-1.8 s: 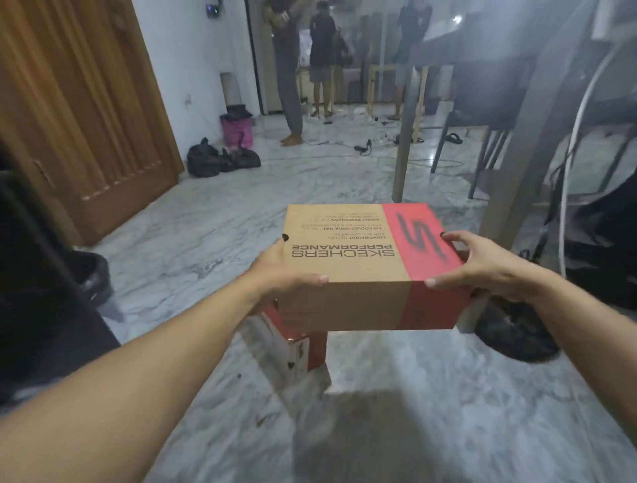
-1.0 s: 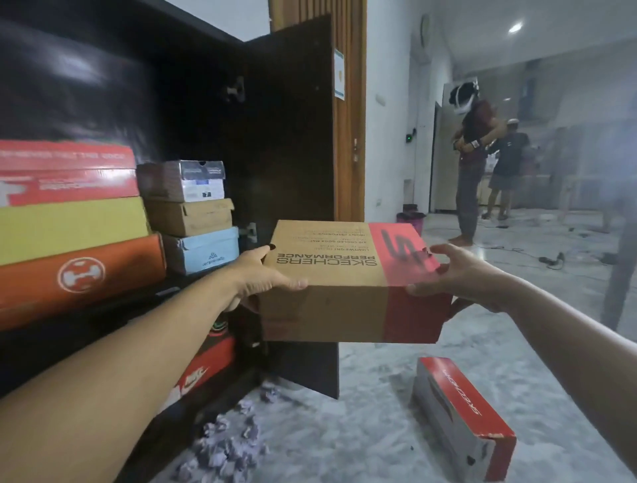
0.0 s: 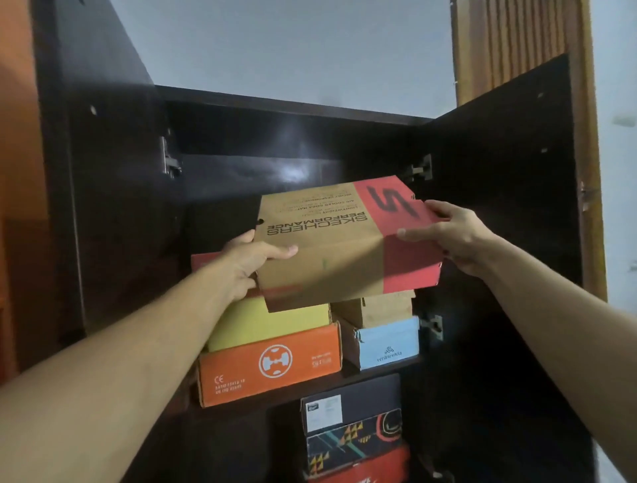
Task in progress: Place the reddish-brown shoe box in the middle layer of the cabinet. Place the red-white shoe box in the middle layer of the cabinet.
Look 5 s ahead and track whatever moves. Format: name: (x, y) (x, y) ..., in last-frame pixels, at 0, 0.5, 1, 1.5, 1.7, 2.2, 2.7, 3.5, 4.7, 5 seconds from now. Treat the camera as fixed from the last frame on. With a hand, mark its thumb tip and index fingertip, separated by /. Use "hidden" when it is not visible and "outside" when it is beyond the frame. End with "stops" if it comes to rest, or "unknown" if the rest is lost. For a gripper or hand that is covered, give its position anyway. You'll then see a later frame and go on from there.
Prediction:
brown and red Skechers shoe box: (346, 242) (308, 215) (283, 213) (270, 222) (268, 221) (264, 221) stops
left hand: (305, 249)/(283, 235) (262, 214)/(247, 208) (242, 204)/(219, 201) (230, 211)/(214, 209) (227, 216)/(199, 207) (229, 259)/(218, 221) (293, 270)/(283, 252) outside outside outside
right hand: (396, 238)/(422, 205) (342, 206)/(363, 194) (315, 202)/(331, 194) (300, 200)/(317, 196) (303, 212)/(312, 209) (304, 235)/(319, 219) (345, 264)/(354, 252) outside outside unknown

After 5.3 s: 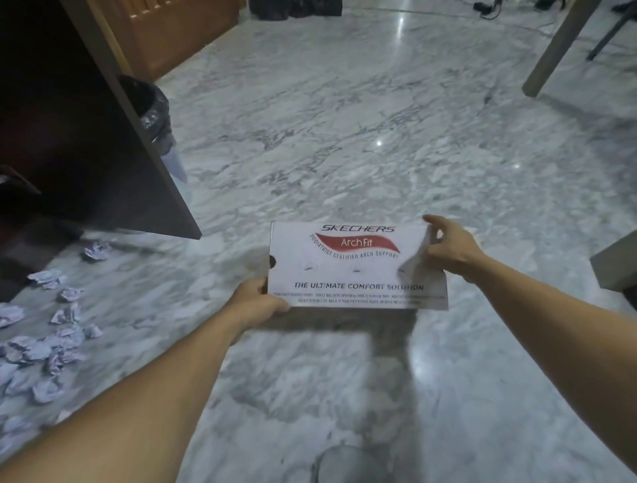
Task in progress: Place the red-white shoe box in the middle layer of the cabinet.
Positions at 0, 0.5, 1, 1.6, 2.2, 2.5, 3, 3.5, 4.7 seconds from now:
red and white Skechers shoe box: (358, 265) (348, 247) outside hidden hidden hidden hidden hidden hidden
left hand: (285, 306)/(290, 288) (289, 267)/(287, 250) outside unknown
right hand: (425, 252)/(425, 220) (402, 253)/(430, 230) (306, 117)/(369, 61) unknown

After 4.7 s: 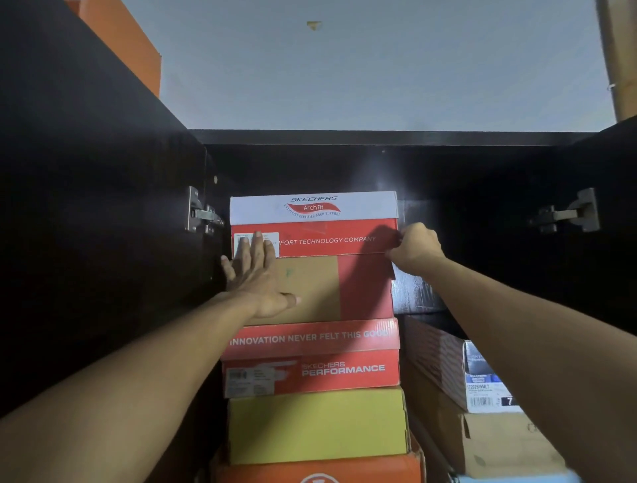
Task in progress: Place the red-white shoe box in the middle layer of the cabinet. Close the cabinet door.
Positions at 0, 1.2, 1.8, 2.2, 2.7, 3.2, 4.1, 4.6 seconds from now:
red and white Skechers shoe box: (315, 224) (296, 247) stops
dark wooden right cabinet door: (612, 289) (612, 289) outside outside outside (553, 464) (500, 419) (504, 468)
left hand: (299, 298)/(267, 240) outside outside unknown
right hand: (391, 254)/(395, 251) outside outside outside outside outside/(544, 462) outside/(442, 409) outside

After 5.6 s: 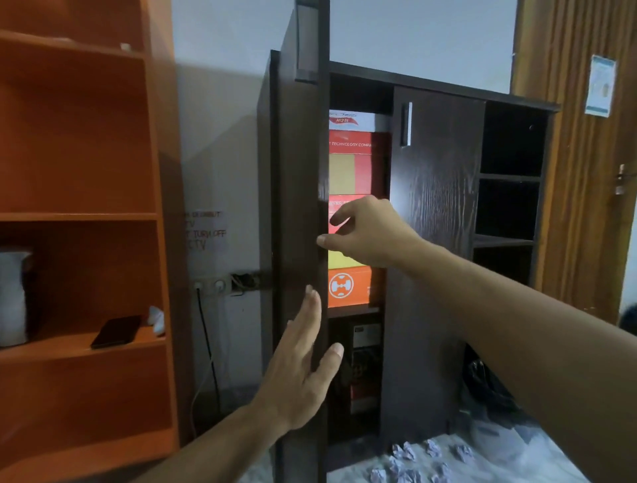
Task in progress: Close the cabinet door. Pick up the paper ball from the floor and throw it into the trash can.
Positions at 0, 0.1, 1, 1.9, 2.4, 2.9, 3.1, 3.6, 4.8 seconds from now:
dark wooden left cabinet door: (302, 259) (316, 258) (316, 240) (302, 263) (306, 355) stops
trash can with black liner: (493, 408) (493, 408) (493, 408) (493, 408) (493, 408) (493, 408) (507, 397) (523, 430) (537, 475)
left hand: (342, 344)/(316, 285) (364, 341)/(345, 285) (351, 332)/(361, 295) (348, 335)/(351, 297) (408, 403)/(400, 366) (478, 432)/(472, 400) (486, 436)/(482, 403) (494, 448)/(495, 411) outside/(376, 474)
right hand: (316, 234)/(331, 223) (343, 243)/(352, 238) (392, 234)/(395, 240) (389, 295)/(384, 276) (455, 387)/(460, 388) (515, 419)/(507, 396) (527, 419)/(520, 402) (559, 464)/(546, 445) outside

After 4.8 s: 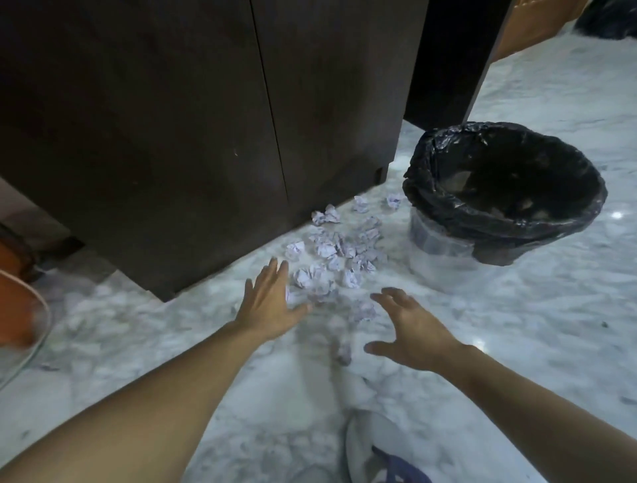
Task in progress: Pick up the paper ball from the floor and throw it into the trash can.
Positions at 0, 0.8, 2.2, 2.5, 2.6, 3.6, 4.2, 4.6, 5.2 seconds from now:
handful of crumpled paper balls: (311, 284) (292, 279) (347, 242) (457, 144) (484, 135) hidden hidden hidden hidden
handful of crumpled paper balls: (358, 309) (339, 282) (392, 228) (526, 140) (541, 145) hidden hidden hidden hidden
left hand: (310, 302)/(284, 258) (316, 308)/(298, 271) (363, 238)/(354, 234) (473, 149)/(452, 140) (504, 140)/(483, 128) (437, 179)/(445, 152) (384, 215)/(369, 199) (298, 300)/(254, 290) (332, 279)/(292, 240)
right hand: (365, 345)/(373, 291) (324, 316)/(324, 280) (383, 230)/(384, 213) (513, 137)/(525, 123) (529, 141)/(542, 128) (469, 206)/(474, 207) (461, 209)/(462, 191) (358, 280)/(365, 248) (346, 272)/(366, 228)

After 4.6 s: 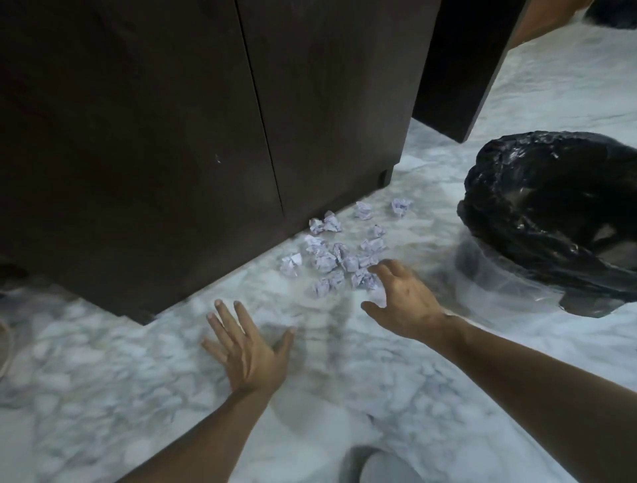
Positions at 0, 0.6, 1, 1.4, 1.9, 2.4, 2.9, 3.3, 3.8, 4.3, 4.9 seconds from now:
handful of crumpled paper balls: (317, 269) (317, 269) (325, 258) (326, 275) (331, 268) (385, 192) (617, 141) hidden hidden hidden hidden
handful of crumpled paper balls: (363, 271) (363, 271) (356, 249) (366, 257) (381, 254) (503, 175) outside hidden hidden hidden hidden
handful of crumpled paper balls: (321, 229) (321, 229) (321, 229) (321, 229) (321, 229) (321, 229) (321, 229) (321, 229) (321, 229) (321, 229) (339, 233)
left hand: (294, 325)/(245, 311) (332, 298)/(287, 253) (352, 284)/(332, 241) (322, 290)/(319, 283) (327, 278)/(318, 271) (373, 202)/(367, 204) (606, 168)/(573, 132) (561, 179)/(524, 144) (480, 176)/(454, 159) (344, 258)/(316, 225) (357, 242)/(348, 214)
right hand: (362, 302)/(370, 265) (348, 289)/(369, 239) (349, 274)/(357, 245) (365, 283)/(374, 277) (375, 273)/(381, 261) (443, 201)/(454, 193) (632, 188)/outside outside (587, 183)/(579, 162) (377, 285)/(412, 250) (366, 224)/(383, 201)

